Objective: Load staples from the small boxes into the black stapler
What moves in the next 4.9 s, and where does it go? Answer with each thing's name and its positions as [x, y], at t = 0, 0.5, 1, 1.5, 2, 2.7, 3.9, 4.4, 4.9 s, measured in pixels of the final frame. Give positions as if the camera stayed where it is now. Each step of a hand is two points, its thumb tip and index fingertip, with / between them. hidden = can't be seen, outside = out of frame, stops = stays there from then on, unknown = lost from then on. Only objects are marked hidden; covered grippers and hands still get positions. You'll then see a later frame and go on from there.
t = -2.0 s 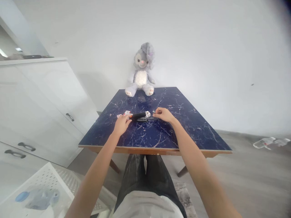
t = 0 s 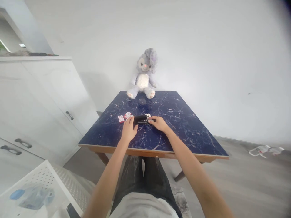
black stapler with orange end: [140, 119] [140, 119] [140, 119] [139, 119] [145, 119] [147, 123] stops
small red and white staple box: [121, 119] [121, 119] [121, 119] [121, 119] [121, 119] [123, 118] [141, 126] stops
left hand: [136, 125]/[134, 116] [136, 125]/[134, 116] [134, 124]/[132, 115] [133, 125]/[130, 115] [136, 125]/[134, 117] [123, 120]/[122, 113] [138, 126]/[145, 121] [140, 128]/[144, 121] [140, 133]/[147, 118]
right hand: [149, 121]/[148, 120] [149, 121]/[148, 120] [154, 116]/[153, 115] [147, 123]/[147, 112] [150, 121]/[152, 109] [152, 121]/[150, 115] [152, 121]/[150, 119] stops

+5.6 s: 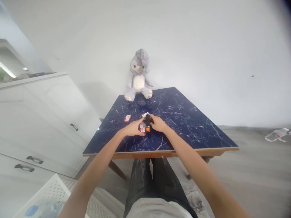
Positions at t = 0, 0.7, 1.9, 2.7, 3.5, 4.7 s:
black stapler with orange end: [148, 123] [148, 124] [148, 123] [147, 123] [159, 118] [181, 105]
small red and white staple box: [142, 128] [142, 131] [142, 131] [142, 131] [155, 126] hidden
small red and white staple box: [127, 119] [131, 122] [142, 127] [142, 127] [154, 121] [176, 111]
open white staple box: [145, 115] [145, 115] [144, 115] [142, 120] [154, 115] [174, 106]
left hand: [144, 136]/[146, 117] [133, 126]/[133, 118] [142, 117]/[144, 110] [144, 117]/[139, 124] [156, 129]/[151, 113] [147, 118]/[148, 117]
right hand: [151, 123]/[147, 116] [151, 122]/[148, 119] [152, 122]/[148, 119] [152, 122]/[148, 120] [162, 116]/[162, 117] [177, 113]/[176, 110]

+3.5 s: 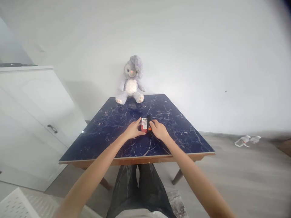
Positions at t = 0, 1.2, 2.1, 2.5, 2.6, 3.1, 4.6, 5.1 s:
black stapler with orange end: [149, 124] [169, 112] [170, 110] [171, 110] [172, 110] [172, 115] [169, 113] [139, 118]
small red and white staple box: [144, 131] hidden hidden hidden hidden hidden [163, 122] [133, 123]
small red and white staple box: [144, 126] [165, 117] [164, 114] [166, 115] [166, 115] hidden [164, 117] [135, 119]
small red and white staple box: hidden hidden hidden hidden hidden hidden [164, 123] [135, 125]
open white staple box: [144, 120] [164, 112] [164, 111] [165, 112] [165, 112] [164, 112] [164, 113] [134, 114]
left hand: [145, 134]/[142, 118] [137, 123]/[138, 121] [129, 121]/[131, 119] [131, 121]/[131, 119] [131, 121]/[132, 120] [135, 123]/[135, 123] [127, 122]/[130, 119] [123, 122]/[126, 119]
right hand: [152, 122]/[152, 122] [166, 119]/[165, 116] [167, 118]/[169, 112] [167, 118]/[169, 113] [167, 118]/[169, 113] [158, 117]/[159, 112] [167, 114]/[169, 115] [138, 116]/[141, 116]

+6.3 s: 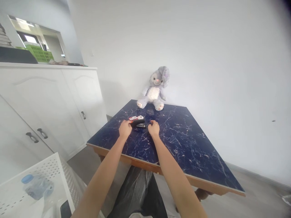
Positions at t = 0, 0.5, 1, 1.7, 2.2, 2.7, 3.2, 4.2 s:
black stapler with orange end: [138, 124] [138, 124] [138, 124] [137, 124] [135, 124] [134, 129] stops
small red and white staple box: [133, 119] [133, 119] [133, 119] [127, 117] [128, 118] [139, 122] [140, 124] [137, 122]
left hand: [128, 125]/[131, 122] [129, 125]/[132, 123] [128, 118]/[129, 118] [125, 119]/[124, 116] [126, 119]/[126, 117] [135, 123]/[136, 119] [137, 125]/[137, 121] [135, 123]/[134, 120]
right hand: [152, 125]/[151, 121] [152, 126]/[149, 123] [152, 127]/[149, 125] [150, 128]/[147, 126] [150, 123]/[148, 121] [149, 124]/[146, 122] [145, 123]/[145, 122] [147, 122]/[146, 121]

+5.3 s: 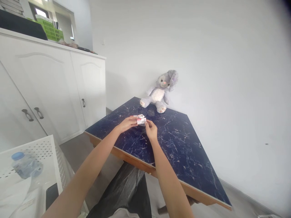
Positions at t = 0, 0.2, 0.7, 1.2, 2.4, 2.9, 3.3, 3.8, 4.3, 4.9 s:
black stapler with orange end: [140, 127] [140, 127] [140, 127] [140, 122] [140, 122] [139, 122] [139, 122] [141, 123] [140, 119] [140, 120]
small red and white staple box: [141, 121] [141, 120] [128, 113] [129, 117] hidden hidden hidden hidden hidden [128, 115]
left hand: [138, 122]/[139, 118] [137, 121]/[139, 117] [129, 112]/[129, 110] [130, 118]/[130, 118] [130, 121]/[131, 123] [130, 121]/[131, 123] [129, 121]/[131, 124] [131, 121]/[132, 123] [131, 120]/[131, 115] [128, 114]/[125, 114]
right hand: [147, 122]/[146, 120] [144, 123]/[145, 119] [150, 125]/[150, 120] [150, 127]/[154, 123] [145, 130]/[147, 119] [145, 132]/[147, 120] unknown

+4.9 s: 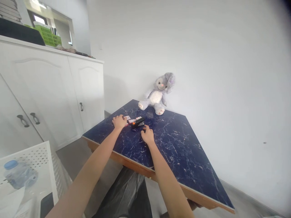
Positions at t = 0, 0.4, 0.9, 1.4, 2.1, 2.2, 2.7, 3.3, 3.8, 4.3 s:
small red and white staple box: [127, 118] hidden hidden hidden [125, 125] [125, 127] hidden hidden hidden hidden
open white staple box: [139, 118] [139, 118] [139, 118] [138, 116] [126, 118] [126, 119] [129, 116] [127, 116] [123, 113] [143, 117]
left hand: [126, 117]/[124, 117] [132, 122]/[133, 120] [133, 118]/[131, 115] [136, 118]/[135, 115] [124, 116]/[122, 118] [126, 117]/[123, 116] [132, 126]/[130, 116] [131, 123]/[129, 119] [124, 119]/[125, 116] [130, 121]/[131, 118]
right hand: [143, 131]/[144, 125] [143, 131]/[143, 127] [142, 128]/[145, 119] [143, 129]/[142, 126] [142, 131]/[140, 129] [142, 131]/[141, 127] [137, 132]/[143, 121] [138, 129]/[143, 120] [143, 129]/[148, 121] [142, 130]/[145, 122]

